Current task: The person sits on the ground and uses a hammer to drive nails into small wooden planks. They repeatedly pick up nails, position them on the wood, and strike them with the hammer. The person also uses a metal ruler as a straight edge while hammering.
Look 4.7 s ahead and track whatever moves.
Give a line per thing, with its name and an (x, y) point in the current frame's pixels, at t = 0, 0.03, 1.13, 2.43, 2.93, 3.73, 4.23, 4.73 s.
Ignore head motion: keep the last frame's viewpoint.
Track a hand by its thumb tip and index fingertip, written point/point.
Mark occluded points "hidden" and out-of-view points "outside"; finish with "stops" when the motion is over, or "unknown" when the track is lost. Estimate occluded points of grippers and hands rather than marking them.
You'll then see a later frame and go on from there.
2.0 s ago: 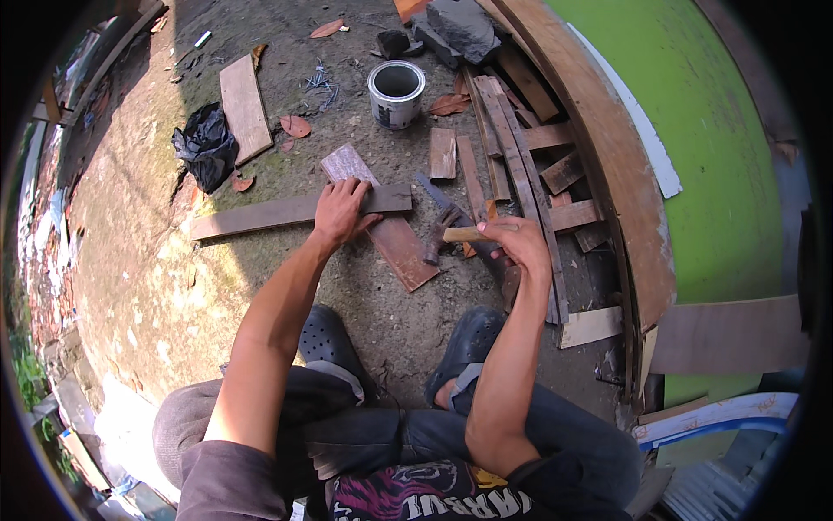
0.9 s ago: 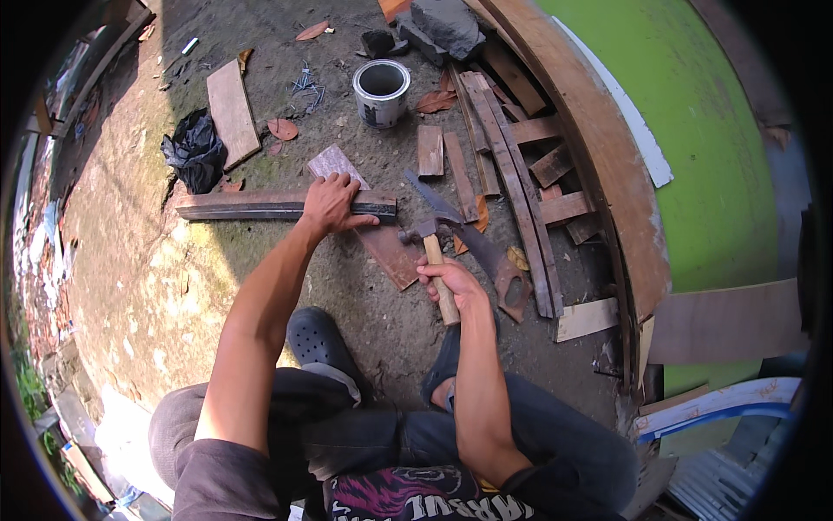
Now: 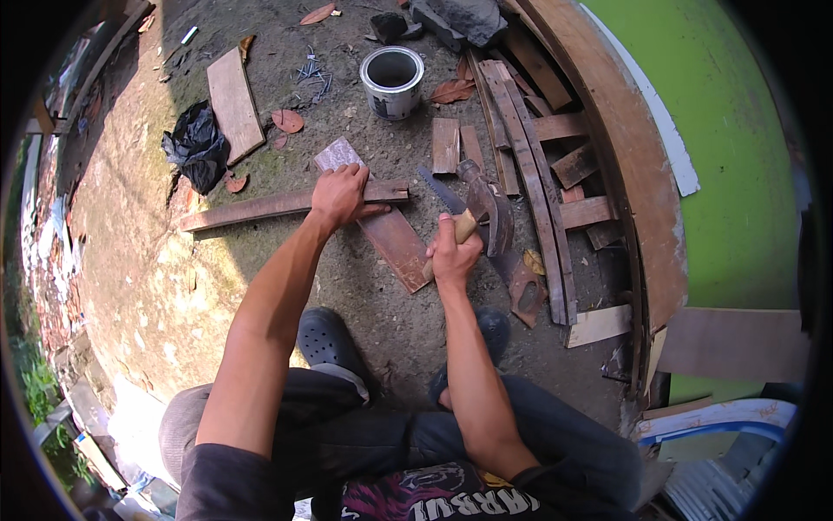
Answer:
claw hammer with wooden handle: (463, 227) (462, 227) (460, 233) (452, 237) (463, 216) (468, 219) (526, 197) (423, 198)
long wooden plank with one dark, white-striped face: (293, 203) (294, 202) (297, 205) (292, 199) (293, 195) (313, 179) (387, 134) (386, 247)
left hand: (387, 210)/(361, 181) (387, 209)/(361, 180) (389, 207)/(362, 179) (381, 171)/(361, 165) (385, 188)/(367, 166) (389, 158)/(371, 134) outside/(365, 27) (369, 148)/(359, 173)
right hand: (442, 218)/(439, 230) (441, 216)/(437, 228) (443, 218)/(438, 231) (431, 232)/(428, 248) (444, 220)/(445, 230) (454, 227)/(453, 218) (511, 211)/(508, 200) (426, 222)/(416, 192)

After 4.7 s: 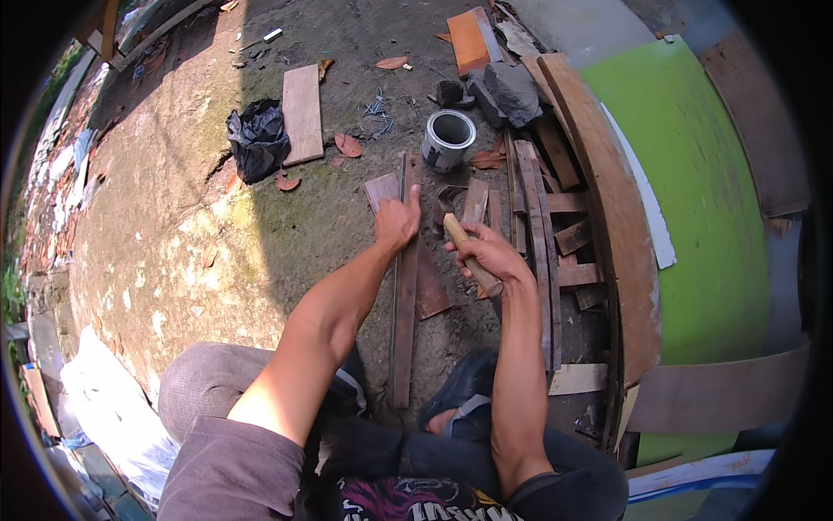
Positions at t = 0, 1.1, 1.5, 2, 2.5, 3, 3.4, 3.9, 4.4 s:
claw hammer with wooden handle: (458, 234) (427, 169) (409, 174) (400, 165) (400, 170) (398, 175) (396, 177) (394, 166) (394, 174)
long wooden plank with one dark, white-striped face: (406, 276) (399, 258) (398, 255) (399, 257) (401, 258) (400, 252) (400, 255) (403, 271) (404, 274)
left hand: (415, 188)/(396, 209) (410, 229)/(393, 218) (425, 242)/(389, 212) (419, 242)/(392, 216) (420, 245)/(396, 216) (419, 241)/(396, 212) (419, 244)/(395, 217) (415, 286)/(389, 263) (413, 294)/(390, 266)
right hand: (459, 253)/(451, 230) (427, 145)/(433, 159) (403, 117)/(411, 135) (389, 113)/(397, 127) (400, 124)/(406, 134) (402, 135)/(406, 146) (391, 136)/(394, 148) (389, 92)/(381, 120) (399, 118)/(400, 134)

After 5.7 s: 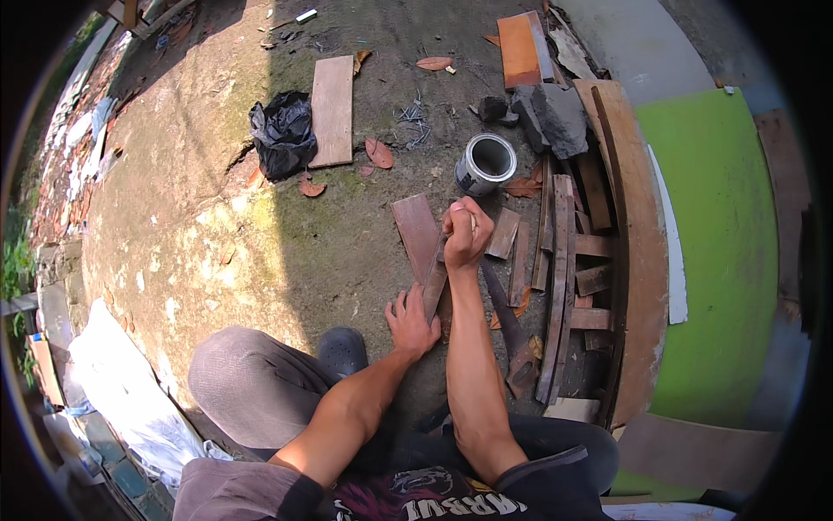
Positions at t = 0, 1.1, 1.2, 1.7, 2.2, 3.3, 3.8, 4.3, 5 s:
claw hammer with wooden handle: (456, 229) (394, 181) (382, 189) (382, 197) (391, 192) (365, 187) (364, 187) (359, 202) (379, 246)
long wooden plank with one dark, white-striped face: (429, 302) (415, 272) (412, 273) (412, 276) (410, 278) (397, 274) (395, 272) (393, 284) (406, 291)
left hand: (434, 318)/(416, 285) (440, 274)/(409, 252) (435, 276)/(401, 255) (438, 285)/(406, 263) (435, 285)/(404, 264) (426, 291)/(389, 268) (423, 288)/(385, 266) (423, 280)/(382, 262) (426, 280)/(388, 261)
right hand: (458, 206)/(453, 225) (421, 124)/(418, 149) (406, 136)/(405, 161) (391, 144)/(393, 170) (395, 124)/(399, 149) (354, 119)/(360, 138) (344, 121)/(352, 141) (360, 151)/(364, 175) (395, 231)/(395, 249)

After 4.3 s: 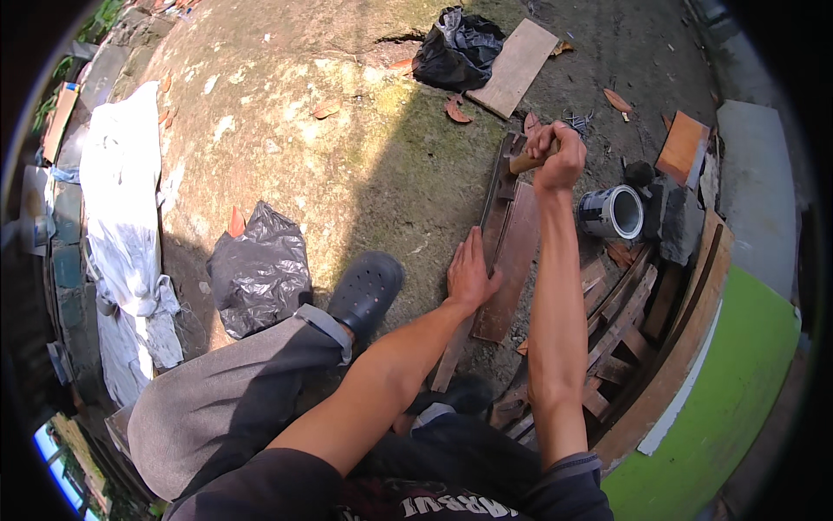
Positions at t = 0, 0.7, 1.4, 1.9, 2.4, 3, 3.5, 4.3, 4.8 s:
claw hammer with wooden handle: (523, 162) (520, 213) (666, 356) (647, 428) (653, 409) (631, 408) (625, 414) (618, 411) (600, 388)
long wooden plank with one dark, white-striped face: (482, 254) (487, 270) (522, 302) (522, 302) (474, 272) (486, 261) (517, 263) (522, 269) (503, 268)
left hand: (495, 269)/(474, 227) (497, 272)/(479, 230) (636, 269)/(633, 293) (633, 180)/(613, 191) (492, 234)/(463, 219) (487, 188)/(500, 209) (513, 179)/(527, 227) (518, 172)/(533, 228) (524, 223)/(510, 208)
right hand: (560, 122)/(547, 143) (547, 213)/(530, 227) (756, 363)/(726, 390) (713, 422)/(684, 444) (717, 379)/(692, 403) (685, 369)/(659, 395) (676, 376)/(650, 401) (671, 370)/(644, 398) (645, 348)/(624, 374)

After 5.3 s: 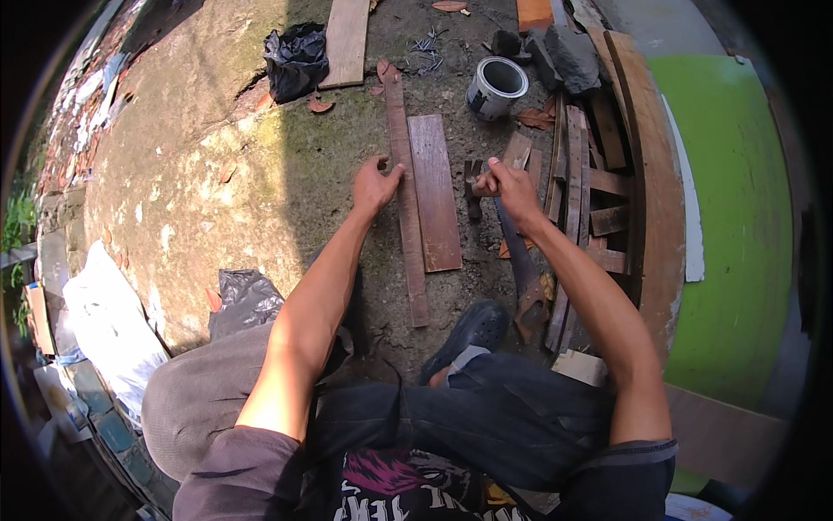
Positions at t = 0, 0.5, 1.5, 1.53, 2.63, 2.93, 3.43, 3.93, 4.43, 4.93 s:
claw hammer with wooden handle: (482, 186) (495, 192) (434, 152) (426, 164) (425, 128) (409, 171) (396, 165) (405, 133) (436, 174) (502, 150)
long wooden plank with one dark, white-striped face: (407, 198) (382, 199) (385, 197) (384, 197) (383, 195) (384, 194) (385, 196) (385, 195) (389, 197) (378, 168)
left hand: (402, 166)/(383, 158) (379, 191)/(362, 175) (399, 225)/(368, 207) (399, 224)/(368, 205) (397, 223)/(367, 203) (399, 223)/(369, 203) (399, 221)/(370, 203) (398, 222)/(370, 204) (389, 213)/(362, 200) (466, 63)/(496, 69)
right hand: (490, 160)/(493, 189) (508, 187)/(510, 196) (409, 169)/(420, 171) (409, 179)/(420, 181) (413, 153)/(424, 159) (409, 181)/(415, 180) (393, 180)/(401, 181) (396, 156)/(406, 164) (430, 195)/(442, 200) (476, 161)/(480, 155)

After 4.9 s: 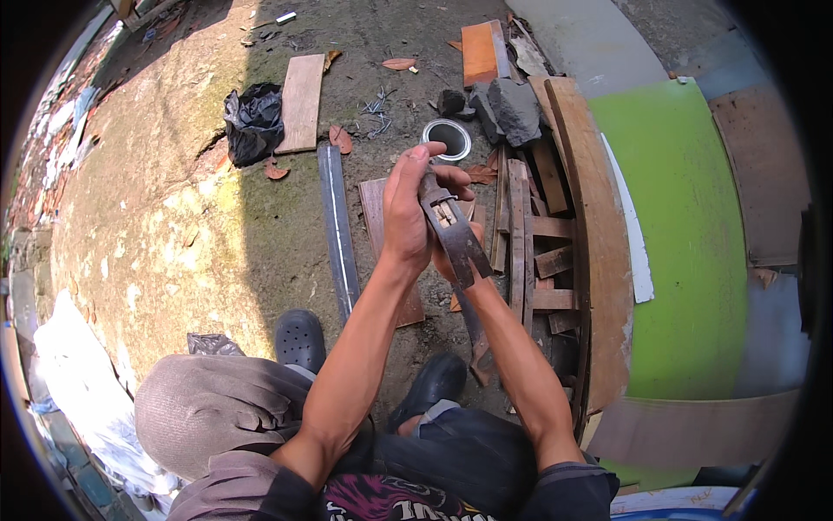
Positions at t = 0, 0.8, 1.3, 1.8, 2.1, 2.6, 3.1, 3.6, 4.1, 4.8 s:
claw hammer with wooden handle: (449, 224) (531, 248) (495, 195) (457, 205) (457, 200) (448, 212) (449, 219) (446, 210) (458, 221) (462, 238)
long wooden plank with one dark, white-striped face: (338, 241) (338, 241) (346, 255) (349, 250) (343, 252) (344, 253) (345, 256) (344, 262) (327, 173) (291, 226)
left hand: (415, 151)/(443, 150) (534, 212)/(530, 206) (351, 231)/(318, 224) (361, 248)/(327, 231) (358, 249)/(325, 231) (356, 247)/(323, 229) (356, 247)/(323, 229) (354, 246)/(322, 228) (342, 155)/(311, 126) (306, 227)/(301, 200)
right hand: (427, 232)/(430, 225) (487, 244)/(479, 246) (468, 176)/(472, 196) (438, 189)/(438, 198) (434, 188)/(437, 198) (422, 204)/(424, 213) (428, 203)/(428, 214) (421, 206)/(420, 218) (437, 219)/(433, 232) (443, 228)/(441, 234)

